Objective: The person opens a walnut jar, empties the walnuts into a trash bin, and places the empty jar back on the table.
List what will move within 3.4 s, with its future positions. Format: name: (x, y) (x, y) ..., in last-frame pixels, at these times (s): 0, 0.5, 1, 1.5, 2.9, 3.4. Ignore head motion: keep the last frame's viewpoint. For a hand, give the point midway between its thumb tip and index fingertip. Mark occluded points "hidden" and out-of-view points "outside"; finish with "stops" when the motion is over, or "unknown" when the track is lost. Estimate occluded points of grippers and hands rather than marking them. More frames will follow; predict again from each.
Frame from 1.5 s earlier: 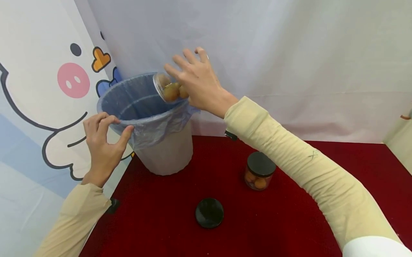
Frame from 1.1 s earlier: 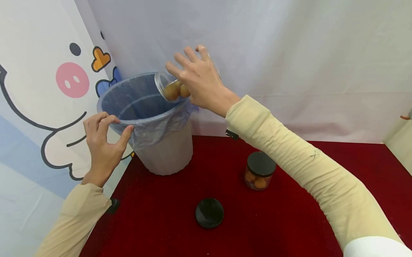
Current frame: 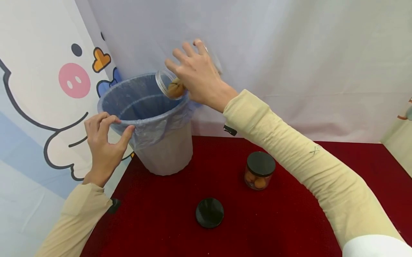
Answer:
large clear plastic jar: (187, 74) (187, 72) (182, 72) (180, 70) (176, 70) (179, 66)
bunch of brown walnuts: (176, 89) (178, 84) (166, 96) hidden hidden hidden
right hand: (179, 79) (176, 76) (172, 75) (170, 74) (165, 77) (169, 72)

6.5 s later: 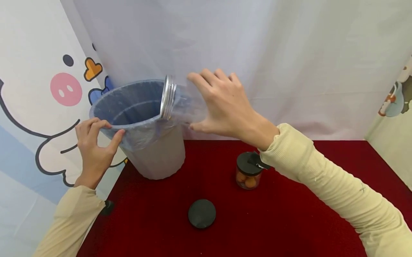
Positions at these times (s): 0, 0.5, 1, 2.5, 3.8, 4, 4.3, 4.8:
large clear plastic jar: (191, 102) (200, 104) (211, 114) (238, 139) (246, 161) (246, 165) (247, 169) (247, 176)
right hand: (189, 105) (199, 108) (211, 116) (233, 138) (243, 161) (243, 165) (244, 168) (243, 175)

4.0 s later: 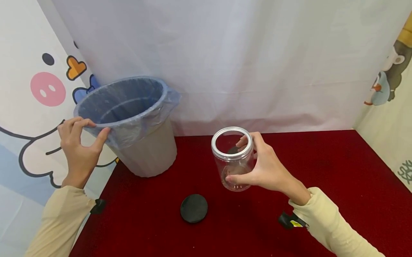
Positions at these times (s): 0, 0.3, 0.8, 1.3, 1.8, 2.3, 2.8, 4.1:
large clear plastic jar: (234, 158) (235, 163) (236, 170) (237, 178) (238, 187) (237, 192) (238, 198) (237, 204)
right hand: (230, 159) (231, 162) (232, 169) (232, 177) (233, 184) (232, 189) (232, 194) (232, 199)

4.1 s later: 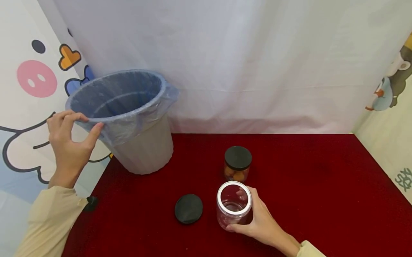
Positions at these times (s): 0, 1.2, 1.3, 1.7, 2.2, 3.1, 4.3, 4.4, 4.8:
left hand: (98, 122) (114, 123) (117, 123) (130, 125) (148, 128) (176, 135) (204, 140) (205, 140) (209, 141)
right hand: (229, 201) (254, 191) (255, 189) (259, 185) (258, 179) (253, 171) (236, 164) (235, 165) (232, 164)

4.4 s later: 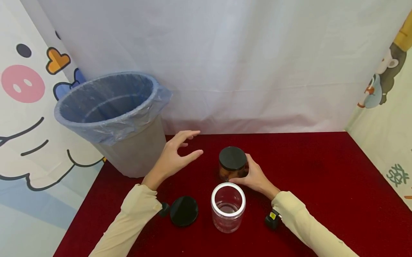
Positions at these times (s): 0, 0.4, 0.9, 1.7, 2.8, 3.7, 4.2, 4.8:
small clear jar of walnuts: (232, 168) (232, 168) (232, 167) (234, 163) (233, 159) stops
round black screw lid: (232, 158) (232, 158) (230, 157) (228, 154) (222, 153) (220, 156) (220, 150) (220, 153)
left hand: (199, 142) (203, 142) (207, 144) (218, 147) (225, 152) (225, 155) (222, 148) (217, 150)
right hand: (230, 165) (227, 165) (227, 164) (227, 160) (226, 157) stops

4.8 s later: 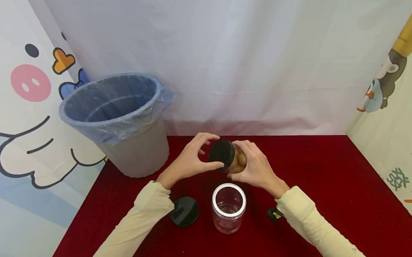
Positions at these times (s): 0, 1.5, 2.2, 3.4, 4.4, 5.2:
left hand: (218, 150) (215, 150) (216, 158) (217, 152) (214, 160) (216, 154)

